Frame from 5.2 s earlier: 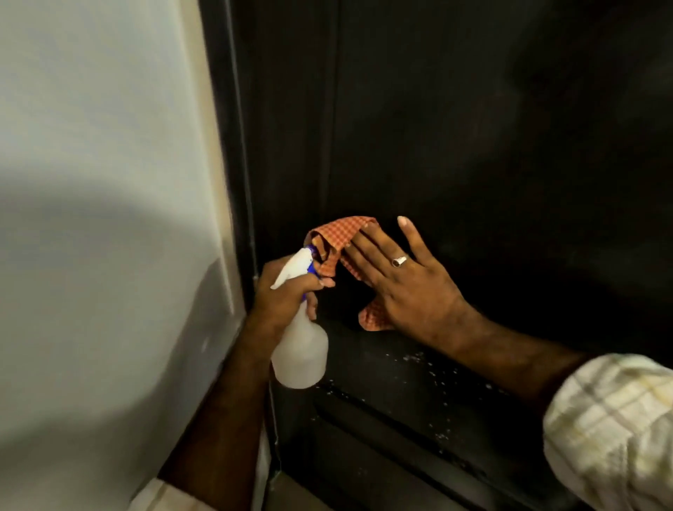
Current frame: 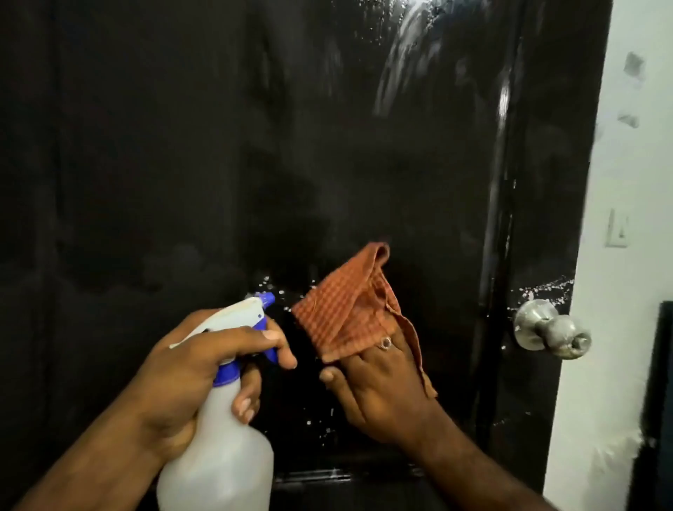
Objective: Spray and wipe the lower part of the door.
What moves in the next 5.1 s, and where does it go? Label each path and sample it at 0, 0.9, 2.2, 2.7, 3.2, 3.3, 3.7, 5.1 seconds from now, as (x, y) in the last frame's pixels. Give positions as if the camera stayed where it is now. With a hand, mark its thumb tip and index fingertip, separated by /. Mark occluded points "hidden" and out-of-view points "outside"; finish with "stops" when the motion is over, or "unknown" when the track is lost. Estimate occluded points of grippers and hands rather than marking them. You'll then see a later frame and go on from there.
white spray bottle with blue nozzle: (219, 424) (111, 455) outside outside outside outside outside outside
orange checkered cloth: (354, 309) (309, 342) (248, 318) (203, 337) (102, 282) (111, 335) (58, 159) outside
left hand: (276, 343)/(280, 354) (170, 342)/(179, 347) (64, 385)/(77, 390) (29, 391)/(46, 394) outside/(6, 372) outside outside outside
right hand: (332, 358)/(332, 340) (306, 381)/(295, 350) (230, 358)/(220, 326) (188, 380)/(182, 348) (93, 332)/(88, 292) (104, 377)/(93, 342) (16, 210)/(26, 169) outside

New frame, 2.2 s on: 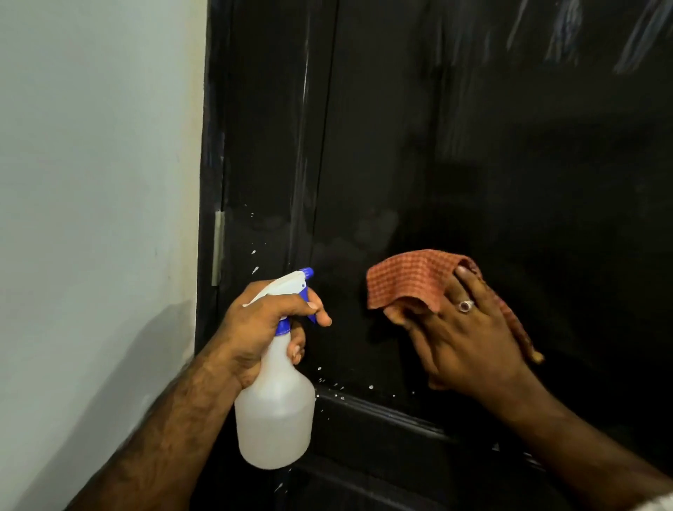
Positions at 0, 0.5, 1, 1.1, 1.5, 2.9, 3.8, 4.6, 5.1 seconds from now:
white spray bottle with blue nozzle: (277, 377) (257, 371) (239, 349) (234, 354) (196, 369) (186, 384) (235, 402) (243, 447) (319, 454)
orange checkered cloth: (431, 284) (385, 295) (319, 240) (321, 281) (305, 147) (269, 176) (285, 300) (292, 349) (493, 422)
left hand: (311, 306)/(317, 311) (289, 305)/(296, 310) (265, 287)/(273, 291) (260, 292)/(267, 296) (218, 294)/(223, 299) (211, 314)/(216, 318) (257, 344)/(268, 343) (270, 382)/(271, 381) (339, 396)/(344, 399)
right hand: (412, 315)/(405, 287) (372, 327)/(369, 301) (312, 276)/(310, 247) (316, 310)/(310, 283) (281, 184)/(285, 156) (260, 218)/(263, 181) (290, 342)/(284, 307) (296, 387)/(290, 354) (458, 430)/(459, 430)

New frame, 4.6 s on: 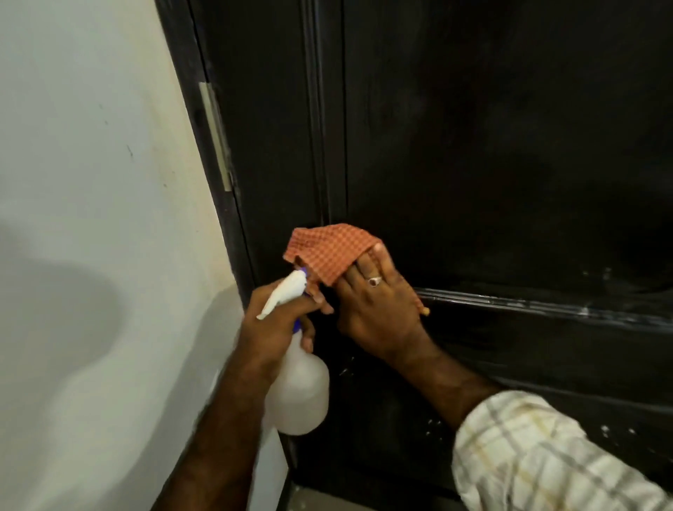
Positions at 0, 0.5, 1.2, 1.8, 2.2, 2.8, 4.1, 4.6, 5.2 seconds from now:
white spray bottle with blue nozzle: (294, 360) (378, 368) (408, 376) (478, 390) (543, 393) (666, 398) hidden hidden (516, 428)
orange checkered cloth: (336, 255) (608, 327) (589, 326) outside outside outside hidden hidden outside
left hand: (314, 294)/(316, 292) (397, 306)/(404, 309) (427, 334)/(438, 338) (509, 328)/(514, 331) unknown
right hand: (346, 296)/(334, 260) (554, 337)/(553, 334) (538, 355)/(531, 317) (653, 282)/(635, 283) unknown

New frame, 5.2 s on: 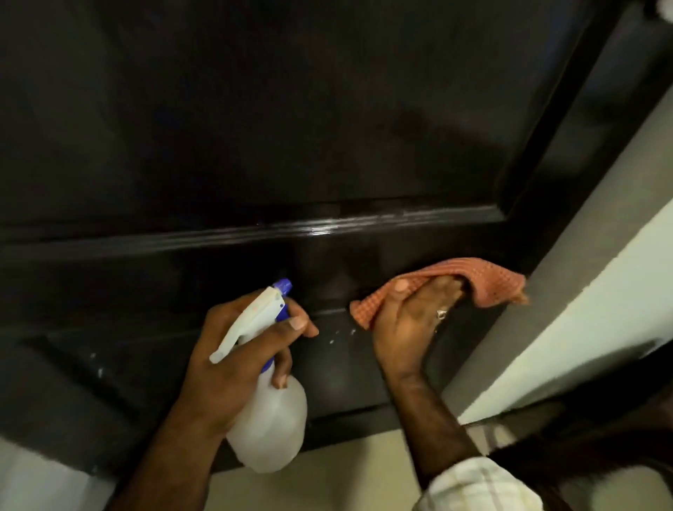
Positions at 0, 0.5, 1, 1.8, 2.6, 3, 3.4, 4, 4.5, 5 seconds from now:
white spray bottle with blue nozzle: (267, 390) outside outside outside outside outside outside outside outside outside
orange checkered cloth: (447, 282) (348, 324) (134, 351) (136, 344) outside outside outside outside (117, 447) (9, 411)
left hand: (307, 309)/(302, 316) (91, 431)/(108, 420) (29, 462)/(59, 439) (1, 504)/(34, 481) outside outside outside outside outside outside
right hand: (405, 277)/(441, 282) (334, 341)/(358, 316) (125, 386)/(117, 355) (132, 366)/(109, 340) outside (55, 404)/outside unknown

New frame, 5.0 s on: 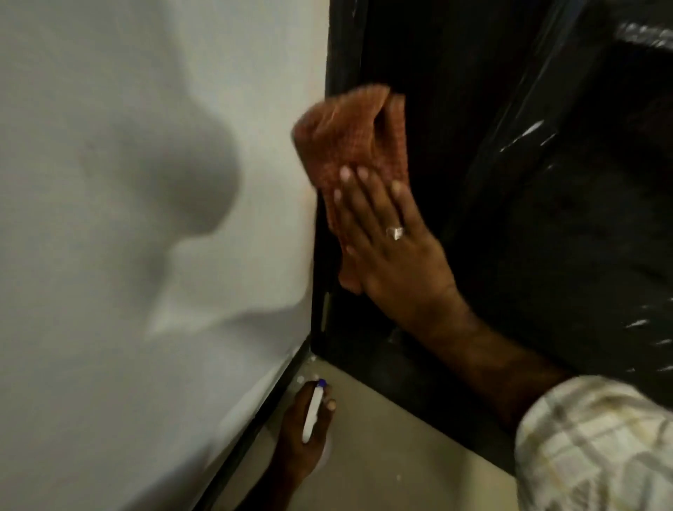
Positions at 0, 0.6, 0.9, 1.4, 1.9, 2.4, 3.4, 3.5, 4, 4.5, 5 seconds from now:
white spray bottle with blue nozzle: (313, 428) (309, 443) (305, 442) (303, 444) (309, 446) (313, 433) (327, 422) (326, 422) (325, 422) (333, 425) (364, 439)
orange checkered cloth: (354, 153) (382, 197) (337, 343) (374, 254) (355, 320) (376, 375) (390, 350) (387, 352) (386, 383) (434, 448) (435, 430)
left hand: (336, 408)/(328, 385) (329, 431)/(330, 419) (316, 422)/(319, 409) (321, 418)/(324, 407) (326, 415)/(328, 406) (330, 412)/(330, 397) (340, 406)/(347, 402) (339, 409)/(347, 397) (337, 410)/(345, 393) (347, 416)/(354, 406) (385, 435)/(384, 422)
right hand: (354, 244)/(350, 186) (367, 269)/(369, 220) (366, 373)/(348, 345) (343, 315)/(355, 276) (337, 352)/(344, 318) (360, 403)/(365, 381) (386, 346)/(424, 322) (383, 368)/(388, 342) (401, 400)/(395, 382) (450, 440)/(443, 430) (458, 432)/(447, 417)

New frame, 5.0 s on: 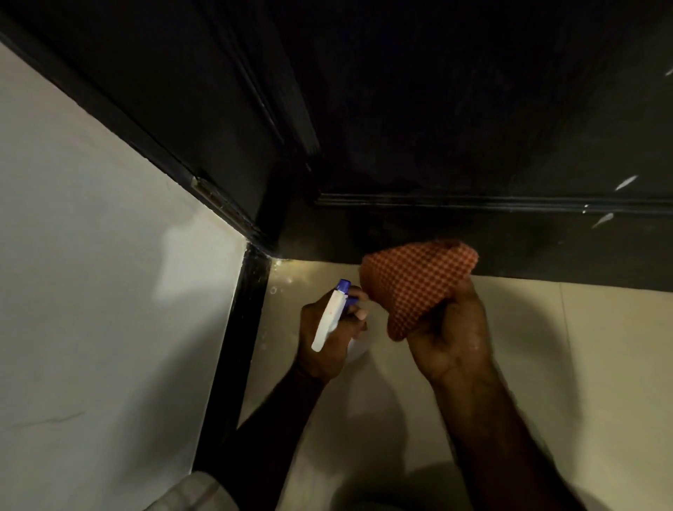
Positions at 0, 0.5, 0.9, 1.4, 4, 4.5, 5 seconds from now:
white spray bottle with blue nozzle: (338, 325) (334, 327) (333, 327) (331, 326) hidden hidden (527, 303)
orange checkered cloth: (414, 279) (386, 277) (390, 287) (371, 270) hidden hidden (632, 269)
left hand: (358, 310)/(359, 296) (351, 309)/(357, 304) (350, 312)/(358, 300) (349, 317)/(355, 319) unknown
right hand: (443, 268)/(426, 258) (416, 275)/(394, 268) (422, 276)/(401, 266) (419, 267)/(404, 262) unknown

